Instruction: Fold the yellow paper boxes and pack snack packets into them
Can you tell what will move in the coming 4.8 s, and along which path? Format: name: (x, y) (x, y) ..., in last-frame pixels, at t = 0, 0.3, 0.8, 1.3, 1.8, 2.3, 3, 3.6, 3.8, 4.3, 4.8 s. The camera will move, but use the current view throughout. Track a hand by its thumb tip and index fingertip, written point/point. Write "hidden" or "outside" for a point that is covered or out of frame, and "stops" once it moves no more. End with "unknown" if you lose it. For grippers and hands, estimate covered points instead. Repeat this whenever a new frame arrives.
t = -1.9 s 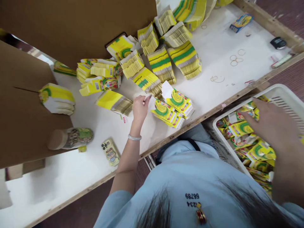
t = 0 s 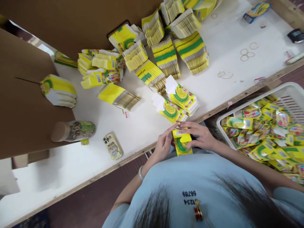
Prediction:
yellow paper box: (169, 110) (169, 110) (169, 110) (166, 107) (165, 115) (173, 114) (179, 139) (180, 142) (179, 142) (247, 131) hidden
yellow paper box: hidden hidden hidden hidden hidden hidden (169, 109) (169, 109) (169, 109) (168, 109) (163, 108)
left hand: (173, 134)/(178, 124) (177, 134)/(178, 125) (175, 135)/(179, 124) (156, 93)/(151, 96) (151, 115)/(151, 114) (178, 127)/(177, 114) (173, 138)/(175, 133) (174, 133)/(176, 130) (173, 135)/(173, 129) (157, 97)/(149, 92) (143, 92)/(142, 96)
right hand: (183, 144)/(178, 133) (182, 141)/(176, 129) (185, 137)/(176, 131) (253, 114)/(262, 103) (165, 117)/(163, 104) (181, 113)/(174, 110) (180, 130)/(178, 134) (179, 141)/(173, 128) (181, 141)/(174, 130) (241, 117)/(238, 115) (170, 112)/(167, 101)

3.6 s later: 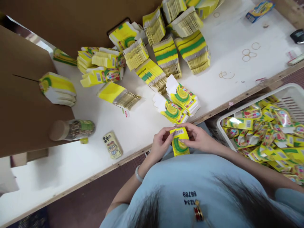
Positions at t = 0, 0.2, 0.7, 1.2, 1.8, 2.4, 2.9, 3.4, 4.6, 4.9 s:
yellow paper box: (180, 142) (179, 142) (248, 132) hidden hidden hidden hidden hidden hidden hidden
yellow paper box: (171, 110) (171, 110) (169, 109) (164, 107) (170, 116) (172, 120) (182, 143) (186, 145) (197, 132) (269, 128)
left hand: (174, 133)/(177, 130) (174, 135)/(173, 129) (158, 96)/(149, 91) (144, 91)/(142, 95) (178, 130)/(167, 105) (172, 129)/(176, 123) (177, 139)/(180, 135) (178, 138)/(183, 131) (195, 122)/(197, 117) (177, 81)/(166, 72)
right hand: (179, 141)/(174, 128) (181, 141)/(174, 130) (241, 117)/(239, 116) (171, 112)/(168, 101) (172, 109)/(168, 103) (176, 122)/(180, 114) (183, 133)/(184, 133) (188, 144)/(183, 134) (202, 122)/(198, 117) (270, 116)/(284, 106)

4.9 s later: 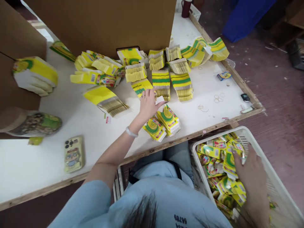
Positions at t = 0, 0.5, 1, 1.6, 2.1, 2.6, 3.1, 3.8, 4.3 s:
yellow paper box: (167, 116) (165, 111) (175, 125) (165, 131) (164, 167) (163, 167) (164, 167) (164, 167) (224, 166)
left hand: (166, 104)/(159, 95) (159, 95)/(163, 93) (168, 148)/(169, 123) (158, 138)/(161, 125) (156, 160)/(160, 153) (159, 156)/(165, 148) (161, 157)/(166, 147) (159, 157)/(165, 146) (146, 117)/(138, 114)
right hand: (232, 149)/(240, 144) (172, 110)/(178, 99) unknown

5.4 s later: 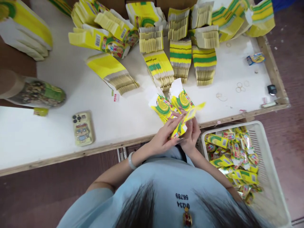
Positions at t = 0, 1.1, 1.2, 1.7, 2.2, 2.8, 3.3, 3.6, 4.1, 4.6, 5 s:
yellow paper box: (183, 124) (169, 150) (168, 150) (168, 149) (231, 153) hidden hidden hidden hidden hidden hidden
yellow paper box: (162, 107) (162, 107) (162, 107) (162, 107) (161, 107) (168, 118) (176, 123) (173, 129) (172, 144) (171, 148) (169, 147)
left hand: (180, 144)/(183, 118) (161, 139)/(170, 127) (164, 139)/(172, 132) (164, 139)/(170, 128) (156, 96)/(146, 89) (156, 119)/(163, 102) (172, 133)/(176, 118) (169, 133)/(172, 127) (168, 144)/(168, 127) (165, 142)/(162, 121) (166, 140)/(171, 129)
right hand: (186, 123)/(176, 117) (170, 157)/(169, 143) (171, 151)/(169, 138) (171, 150)/(166, 135) (230, 140)/(231, 134) (169, 119)/(173, 105) (182, 122)/(177, 120) (177, 129)/(179, 123) (181, 135)/(175, 138) (174, 148)/(172, 138) (170, 149)/(167, 136)

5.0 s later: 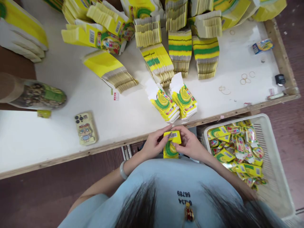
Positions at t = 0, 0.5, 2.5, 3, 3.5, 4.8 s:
yellow paper box: (171, 144) (173, 145) (237, 146) (237, 146) (237, 146) hidden
yellow paper box: (163, 101) (163, 101) (182, 126) (174, 136) (173, 147) (235, 149)
left hand: (168, 137)/(172, 126) (170, 138)/(175, 126) (181, 148)/(177, 115) (169, 139)/(166, 119) (168, 137)/(173, 123) (157, 91)/(150, 86)
right hand: (172, 146)/(169, 133) (174, 146)/(170, 134) (187, 124)/(179, 115) (180, 132)/(182, 124) (179, 147)/(174, 136) (236, 138)/(240, 131)

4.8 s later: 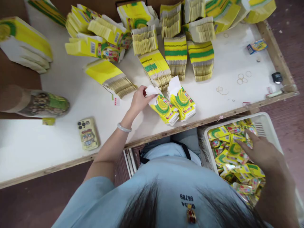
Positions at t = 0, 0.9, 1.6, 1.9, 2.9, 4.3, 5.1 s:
yellow paper box: (161, 104) (182, 125) (172, 140) (172, 147) (215, 143) (239, 143) (239, 143)
yellow paper box: hidden (163, 105) (163, 105) (163, 105) (163, 105) (175, 125) (175, 148)
left hand: (156, 94)/(149, 90) (178, 146)/(178, 118) (168, 140)/(168, 126) (166, 138)/(166, 122) (161, 107)/(155, 97) (171, 134)/(175, 129) (169, 140)/(176, 132)
right hand: (237, 137)/(241, 131) (183, 124)/(175, 117) (177, 135)/(175, 131) (178, 137)/(175, 133) (215, 133)/(211, 131) (178, 124)/(179, 120) (178, 152)/(174, 138)

